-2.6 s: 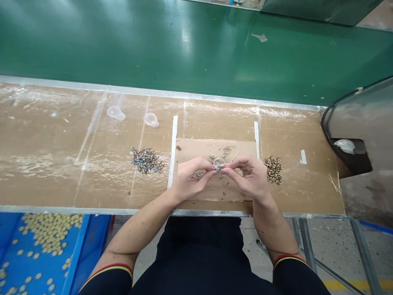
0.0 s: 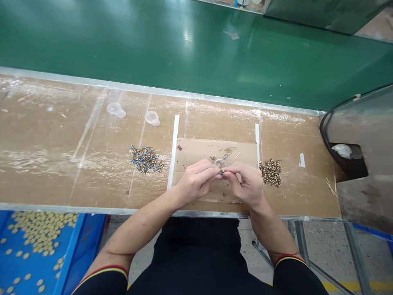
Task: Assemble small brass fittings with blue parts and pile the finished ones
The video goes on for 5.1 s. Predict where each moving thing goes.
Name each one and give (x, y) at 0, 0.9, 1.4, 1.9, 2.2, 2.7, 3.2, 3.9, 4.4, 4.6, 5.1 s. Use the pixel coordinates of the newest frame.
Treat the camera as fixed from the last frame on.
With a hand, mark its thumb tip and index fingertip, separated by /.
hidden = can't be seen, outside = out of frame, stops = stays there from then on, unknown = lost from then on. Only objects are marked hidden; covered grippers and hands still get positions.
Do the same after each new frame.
blue part with brass fitting: (220, 173) (157, 169) hidden hidden hidden hidden hidden hidden hidden hidden hidden
small blue part: (199, 176) (199, 176) (199, 176) (205, 166) (210, 159) (216, 167) (217, 168) (217, 169) (214, 170) (214, 168) (209, 161)
wooden toothpick: hidden hidden hidden hidden (219, 166) (231, 166) (230, 166) (229, 167) (223, 163) hidden hidden
left hand: (221, 175)/(223, 177) (157, 165)/(153, 175) (187, 174)/(192, 174) (204, 165)/(208, 167) (208, 158)/(210, 157) (213, 170)/(213, 162) (214, 170)/(215, 164) (214, 170)/(215, 165) (212, 171)/(212, 166) (211, 169)/(212, 167) (206, 163)/(208, 163)
right hand: (223, 171)/(218, 174) (246, 161)/(240, 152) (233, 157)/(227, 157) (225, 159)/(222, 162) (219, 164)/(218, 168) (243, 162)/(240, 166) (238, 163)/(236, 167) (236, 164)/(233, 168) (224, 162)/(221, 165) (233, 157)/(229, 154) (262, 162)/(260, 161)

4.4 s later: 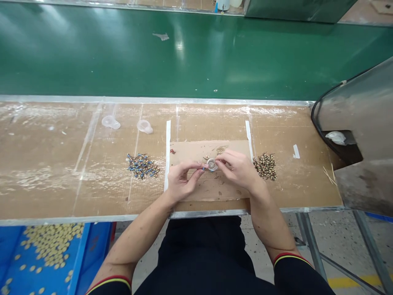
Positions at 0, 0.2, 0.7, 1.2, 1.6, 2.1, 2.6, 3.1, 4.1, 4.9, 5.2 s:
small blue part: (204, 169) (205, 167) (200, 162) (206, 166) (209, 166) (208, 168) (207, 171) (207, 175) (208, 171) (207, 175) (207, 176)
small brass fitting: hidden hidden hidden (256, 146) (217, 165) (213, 167) (211, 170) (211, 173) (212, 170) (210, 174) (210, 175)
left hand: (204, 171)/(203, 166) (203, 169)/(203, 166) (198, 164)/(200, 164) (203, 166)/(206, 167) (207, 170)/(211, 170) (206, 170)/(211, 169) (205, 171)/(209, 175) (206, 176)/(205, 182) (207, 173)/(209, 174) (209, 176)/(211, 176) (208, 178)/(210, 178)
right hand: (216, 161)/(215, 164) (225, 155)/(221, 152) (257, 157)/(254, 157) (253, 149)/(252, 148) (216, 169)/(216, 167) (212, 169)/(211, 168) (210, 172)/(210, 174) (209, 176)/(210, 179) (212, 172)/(207, 168) (210, 174)/(206, 176) (210, 176)/(206, 178)

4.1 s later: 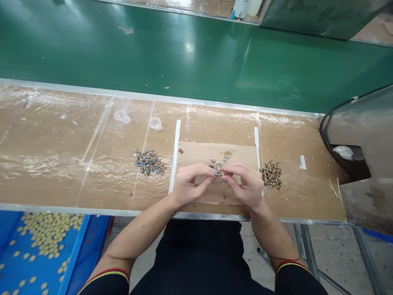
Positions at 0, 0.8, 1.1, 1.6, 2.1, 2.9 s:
left hand: (216, 176)/(218, 177) (218, 179)/(220, 179) (217, 181)/(219, 181) (221, 180)/(222, 175) (218, 178)/(221, 177) (157, 169)/(144, 154)
right hand: (221, 176)/(217, 171) (219, 177)/(215, 178) (218, 179)/(215, 181) (221, 175)/(218, 174) (219, 176)/(215, 176) (236, 170)/(228, 170)

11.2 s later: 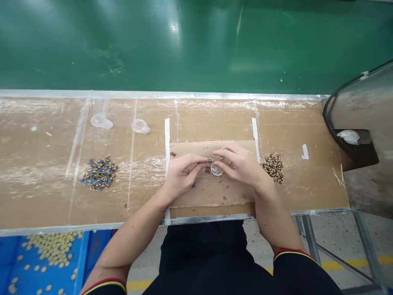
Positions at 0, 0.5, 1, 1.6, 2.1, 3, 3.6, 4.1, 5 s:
wooden toothpick: hidden (218, 169) (228, 167) (223, 168) (221, 170) (222, 165) hidden hidden hidden
small blue part: (207, 163) (204, 162) (210, 170) (211, 170) (211, 170) (207, 172) (201, 168) (209, 170) (209, 174)
small brass fitting: hidden hidden hidden hidden hidden hidden hidden (254, 148) (213, 172)
left hand: (204, 162)/(209, 162) (204, 163)/(204, 163) (210, 170)/(210, 171) (211, 170)/(212, 173) (211, 170)/(212, 173) (207, 173)/(207, 176) (204, 170)/(196, 169) (211, 171)/(209, 167) (212, 177)/(209, 177)
right hand: (214, 161)/(211, 158) (218, 169)/(221, 172) (236, 163)/(239, 168) (228, 164)/(230, 168) (226, 164)/(228, 169) (223, 164)/(222, 164) (270, 156)/(269, 154) (254, 149)/(252, 150) (214, 172)/(218, 174)

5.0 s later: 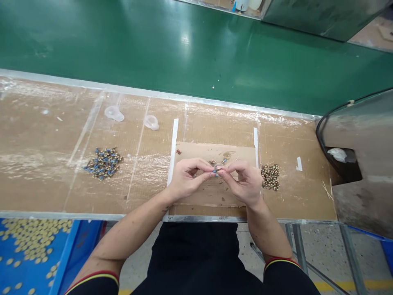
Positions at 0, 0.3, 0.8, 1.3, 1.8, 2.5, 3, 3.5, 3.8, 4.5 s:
small blue part: (215, 171) (214, 174) (215, 171) (215, 172) (215, 175) (216, 174) (175, 172) (121, 172) (125, 170) (125, 170)
small brass fitting: (218, 170) (217, 173) (218, 170) (218, 171) (218, 174) (219, 173) (178, 171) (125, 172) (126, 168) (126, 168)
left hand: (216, 175)/(213, 176) (216, 176)/(212, 178) (216, 175)/(215, 173) (216, 174)/(216, 174) (213, 175)/(218, 175) (215, 177)/(219, 178) (173, 175)/(174, 177) (126, 173)/(126, 177) (176, 185)/(180, 185) (188, 171)/(194, 171)
right hand: (218, 171)/(222, 173) (217, 174)/(222, 181) (219, 174)/(216, 168) (219, 172)/(216, 174) (219, 173)/(216, 178) (219, 174)/(214, 176) (256, 159)/(244, 155) (251, 160)/(241, 160) (233, 162)/(229, 160) (224, 163)/(220, 163)

